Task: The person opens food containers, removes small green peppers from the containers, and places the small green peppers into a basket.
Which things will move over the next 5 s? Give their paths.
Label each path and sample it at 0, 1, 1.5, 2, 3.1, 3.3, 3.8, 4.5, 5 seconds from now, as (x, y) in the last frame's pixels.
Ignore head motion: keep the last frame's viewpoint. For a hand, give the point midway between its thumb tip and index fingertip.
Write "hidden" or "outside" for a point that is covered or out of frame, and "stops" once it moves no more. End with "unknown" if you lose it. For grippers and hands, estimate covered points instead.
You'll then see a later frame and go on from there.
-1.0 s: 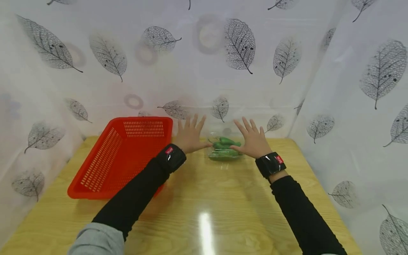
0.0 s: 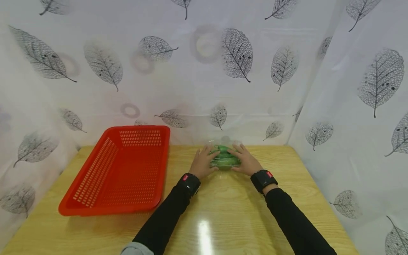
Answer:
clear plastic clamshell container: (225, 156) (216, 178) (214, 183) stops
left hand: (219, 160) (208, 187) (206, 193) (203, 188) (193, 187) stops
right hand: (229, 160) (223, 185) (221, 191) (220, 192) (192, 197) stops

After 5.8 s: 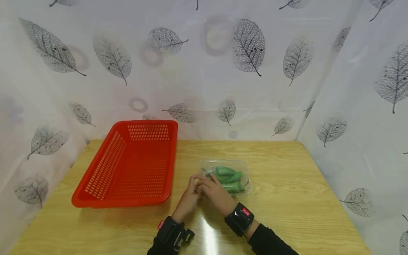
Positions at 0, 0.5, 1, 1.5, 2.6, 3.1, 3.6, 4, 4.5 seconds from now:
right hand: (204, 194) (202, 192) (202, 194) (202, 195) (203, 191) (202, 192) (206, 187) (218, 187) (226, 185)

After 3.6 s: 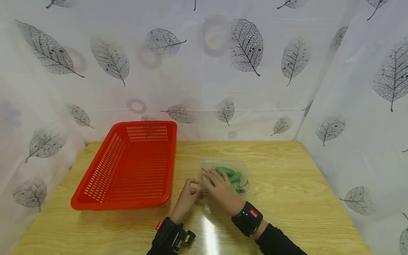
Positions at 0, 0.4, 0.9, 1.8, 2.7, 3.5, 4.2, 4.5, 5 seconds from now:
right hand: (205, 187) (217, 187) (226, 186) (235, 187) (240, 170) (239, 142) (238, 151) (244, 148) (243, 175)

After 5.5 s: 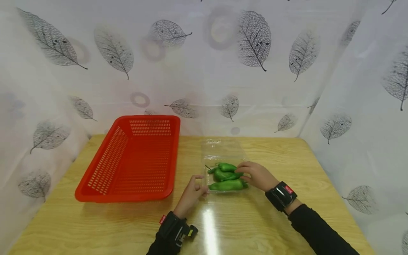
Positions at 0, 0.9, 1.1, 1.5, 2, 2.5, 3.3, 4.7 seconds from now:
slender curved green pepper: (227, 167) (227, 167) (227, 167) (227, 167) (232, 168) (232, 169) (232, 169) (186, 139)
left hand: (205, 182) (213, 176) (225, 174) (233, 169) (231, 171) (231, 170) (230, 168) (181, 141)
right hand: (238, 176) (249, 187) (249, 192) (247, 195) stops

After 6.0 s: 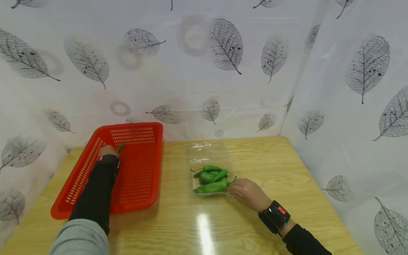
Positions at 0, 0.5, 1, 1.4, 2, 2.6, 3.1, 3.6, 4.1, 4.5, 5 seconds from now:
slender curved green pepper: (119, 148) (118, 152) (119, 152) (118, 154) (116, 157) stops
left hand: (115, 158) (115, 161) (116, 160) (122, 146) (167, 131) (208, 165) (218, 177) (222, 174) (221, 176) stops

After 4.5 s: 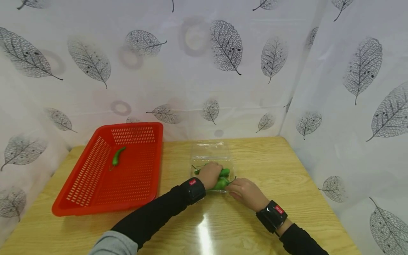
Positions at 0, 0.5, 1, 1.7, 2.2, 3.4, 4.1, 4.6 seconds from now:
small bright green pepper: (223, 172) (222, 171) (218, 170) (169, 136) (135, 133) (129, 147) stops
left hand: (219, 175) (218, 173) (214, 172) (167, 140) (135, 138) (127, 154) stops

